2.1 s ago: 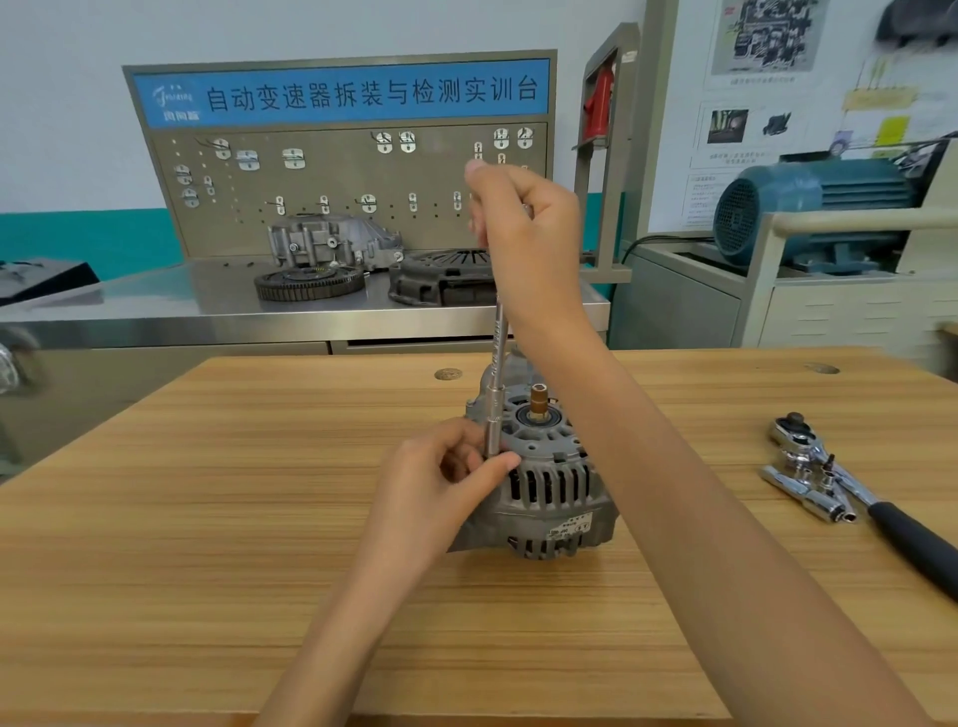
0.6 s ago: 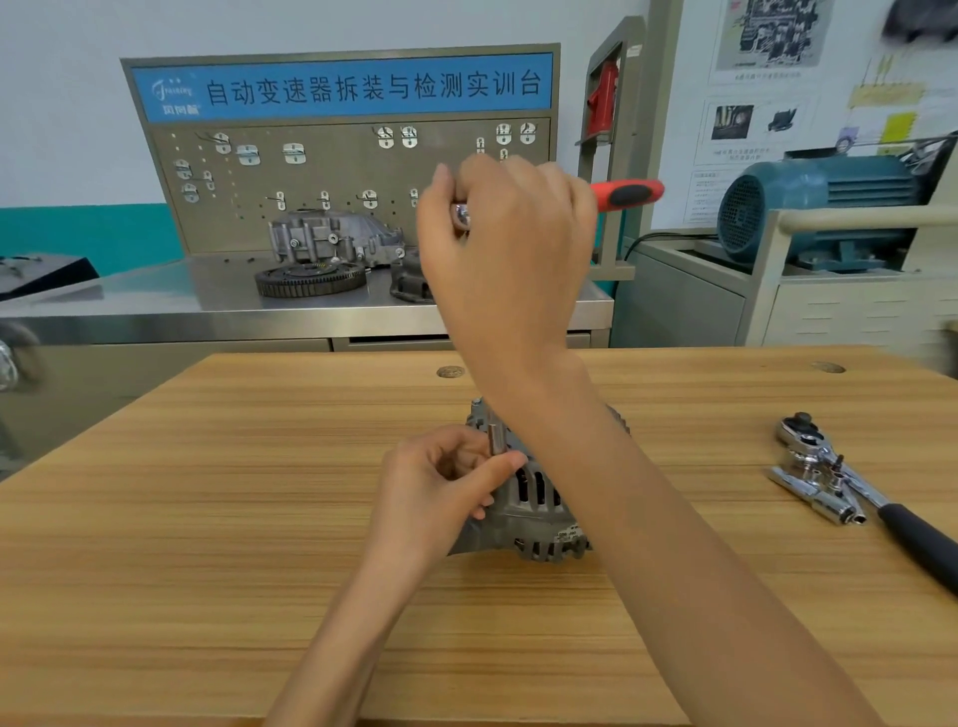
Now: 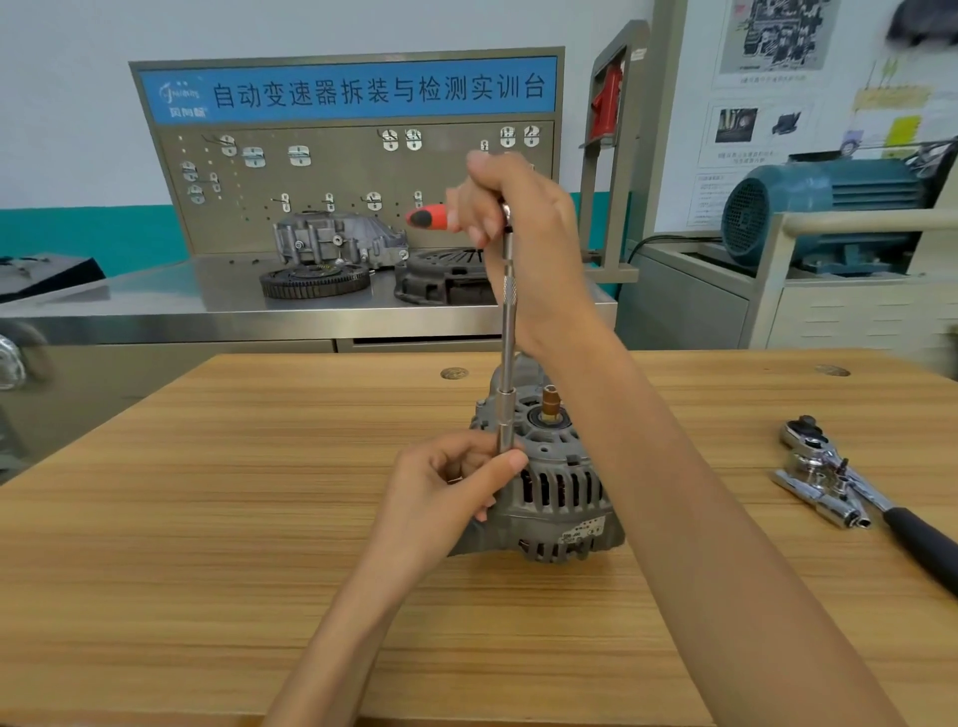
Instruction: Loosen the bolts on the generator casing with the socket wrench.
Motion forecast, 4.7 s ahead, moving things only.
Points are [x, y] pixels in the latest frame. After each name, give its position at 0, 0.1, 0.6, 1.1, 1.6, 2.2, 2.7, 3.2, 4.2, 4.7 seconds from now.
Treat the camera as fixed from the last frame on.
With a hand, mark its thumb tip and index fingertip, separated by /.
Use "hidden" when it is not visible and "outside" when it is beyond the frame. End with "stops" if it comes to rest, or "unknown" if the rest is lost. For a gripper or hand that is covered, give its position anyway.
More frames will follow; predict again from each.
red-handled socket wrench with extension bar: [509, 307] [507, 329] [504, 305] [495, 351] [502, 301] [483, 302] [489, 298] [499, 298] [507, 307] [512, 300]
left hand: [523, 452]/[527, 454] [521, 453]/[519, 477] [519, 455]/[528, 449] [523, 455]/[527, 454] [523, 455]/[523, 463] [523, 456]/[529, 471] [521, 457]/[523, 452] [527, 455]/[533, 460] [530, 453]/[533, 478] [528, 449]/[537, 470]
right hand: [461, 168]/[483, 225] [466, 169]/[477, 235] [438, 176]/[462, 232] [443, 172]/[460, 242] [474, 166]/[476, 232] [438, 169]/[452, 236] [468, 171]/[467, 226] [481, 168]/[472, 232] [457, 167]/[472, 236] [463, 169]/[486, 232]

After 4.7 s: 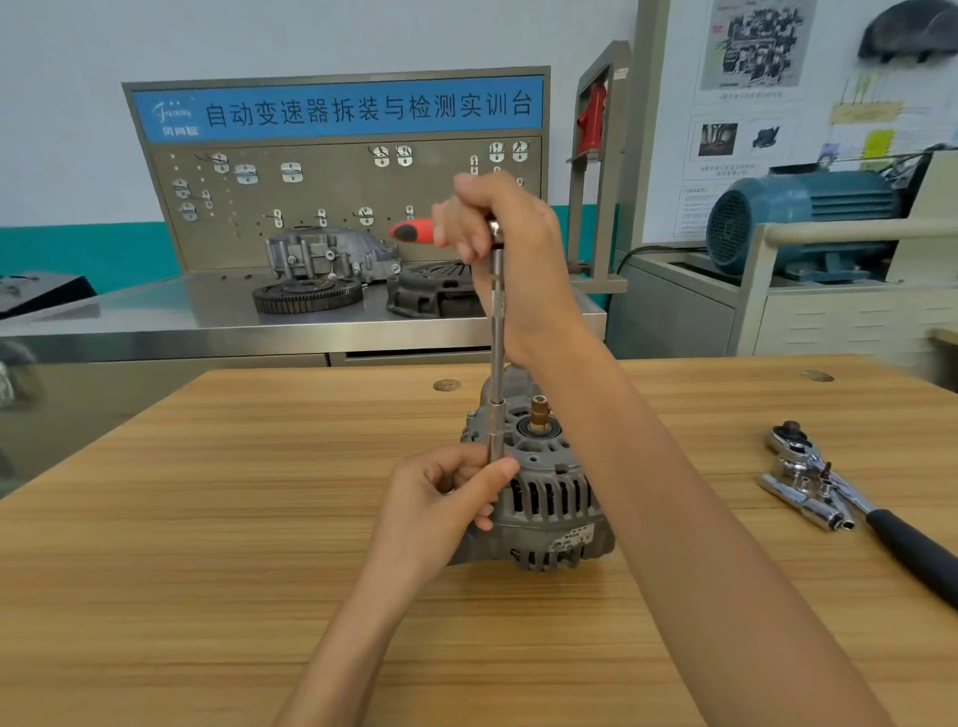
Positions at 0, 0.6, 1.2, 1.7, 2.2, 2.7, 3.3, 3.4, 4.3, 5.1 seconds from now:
red-handled socket wrench with extension bar: [497, 315] [498, 311] [500, 312] [492, 314] [487, 325] [489, 347] [503, 319] [505, 314] [493, 313] [504, 325]
left hand: [516, 459]/[525, 480] [518, 460]/[523, 461] [519, 461]/[526, 470] [516, 460]/[520, 461] [519, 463]/[520, 452] [519, 459]/[519, 457] [520, 461]/[520, 451] [519, 462]/[523, 449] [513, 457]/[514, 451] [514, 461]/[522, 447]
right hand: [448, 191]/[470, 251] [444, 189]/[475, 248] [446, 191]/[468, 249] [431, 195]/[454, 249] [429, 194]/[452, 247] [443, 191]/[464, 250] [461, 187]/[480, 246] [452, 185]/[481, 243] [470, 186]/[474, 245] [461, 181]/[477, 241]

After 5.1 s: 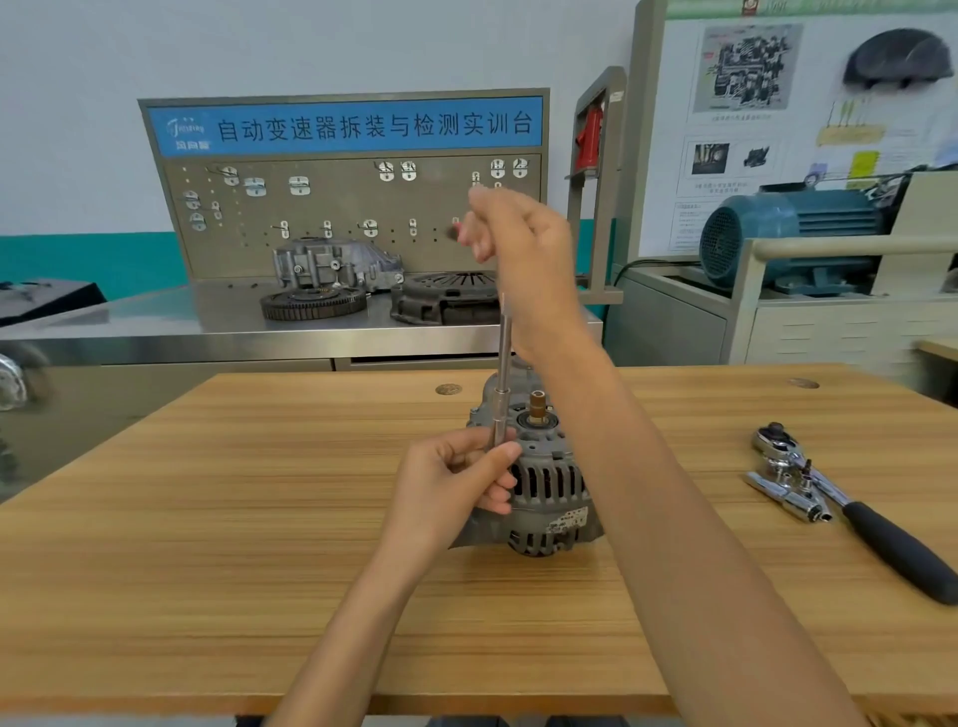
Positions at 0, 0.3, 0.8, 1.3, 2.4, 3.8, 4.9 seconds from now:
red-handled socket wrench with extension bar: [506, 322] [494, 312] [505, 324] [504, 307] [508, 310] [482, 313] [499, 319]
right hand: [470, 195]/[484, 247] [475, 198]/[476, 253] [473, 193]/[477, 245] [462, 189]/[484, 243] [469, 193]/[487, 245] [446, 194]/[456, 259] [465, 192]/[475, 246]

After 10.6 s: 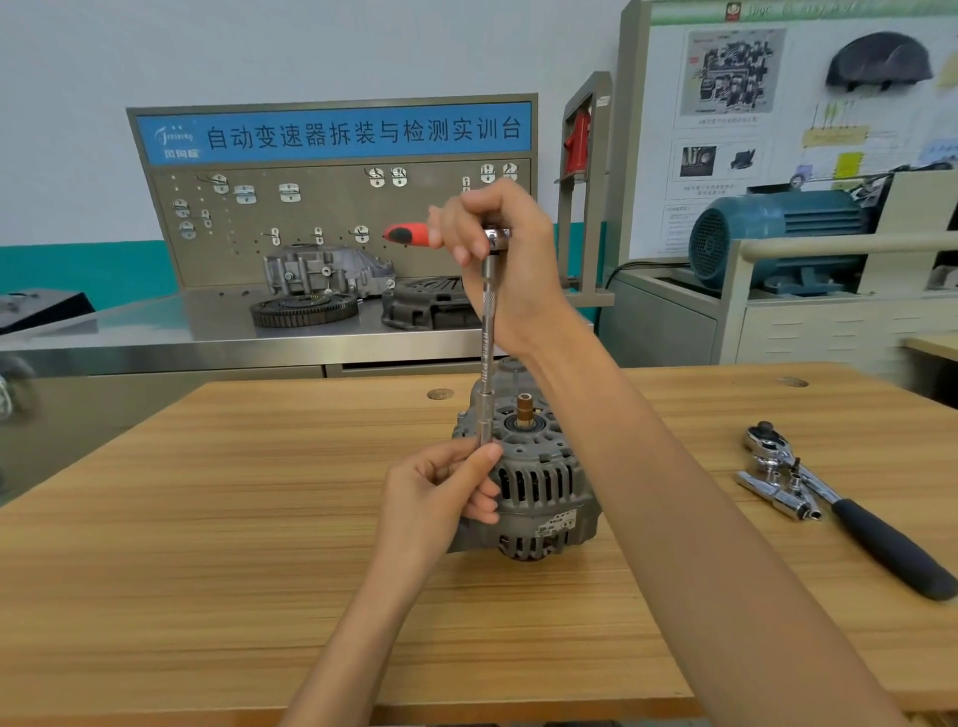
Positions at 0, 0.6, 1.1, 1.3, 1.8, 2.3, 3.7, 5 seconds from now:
red-handled socket wrench with extension bar: [488, 312] [485, 315] [488, 311] [486, 312] [478, 340] [477, 316] [483, 341] [484, 315]
right hand: [455, 203]/[478, 254] [469, 199]/[464, 256] [451, 199]/[473, 251] [452, 197]/[478, 247] [447, 202]/[454, 257] [462, 196]/[449, 259] [465, 195]/[457, 251] [471, 191]/[461, 251]

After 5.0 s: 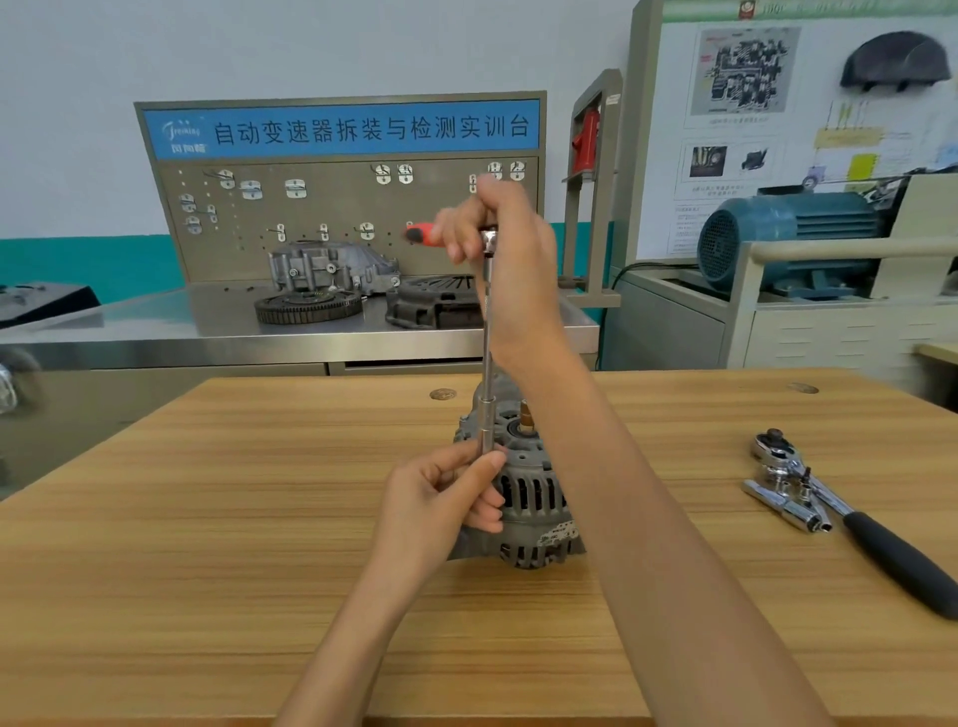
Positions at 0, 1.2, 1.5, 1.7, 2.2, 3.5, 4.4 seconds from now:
red-handled socket wrench with extension bar: [488, 318] [496, 322] [497, 327] [487, 359] [488, 330] [482, 338] [493, 330]
left hand: [496, 460]/[509, 455] [498, 455]/[510, 449] [497, 452]/[510, 450] [498, 450]/[508, 452] [496, 451]/[514, 457] [492, 444]/[512, 434] [497, 442]/[514, 460]
right hand: [476, 190]/[464, 252] [470, 195]/[476, 248] [483, 197]/[478, 248] [471, 200]/[475, 256] [446, 194]/[458, 241] [442, 176]/[440, 219] [473, 183]/[481, 240]

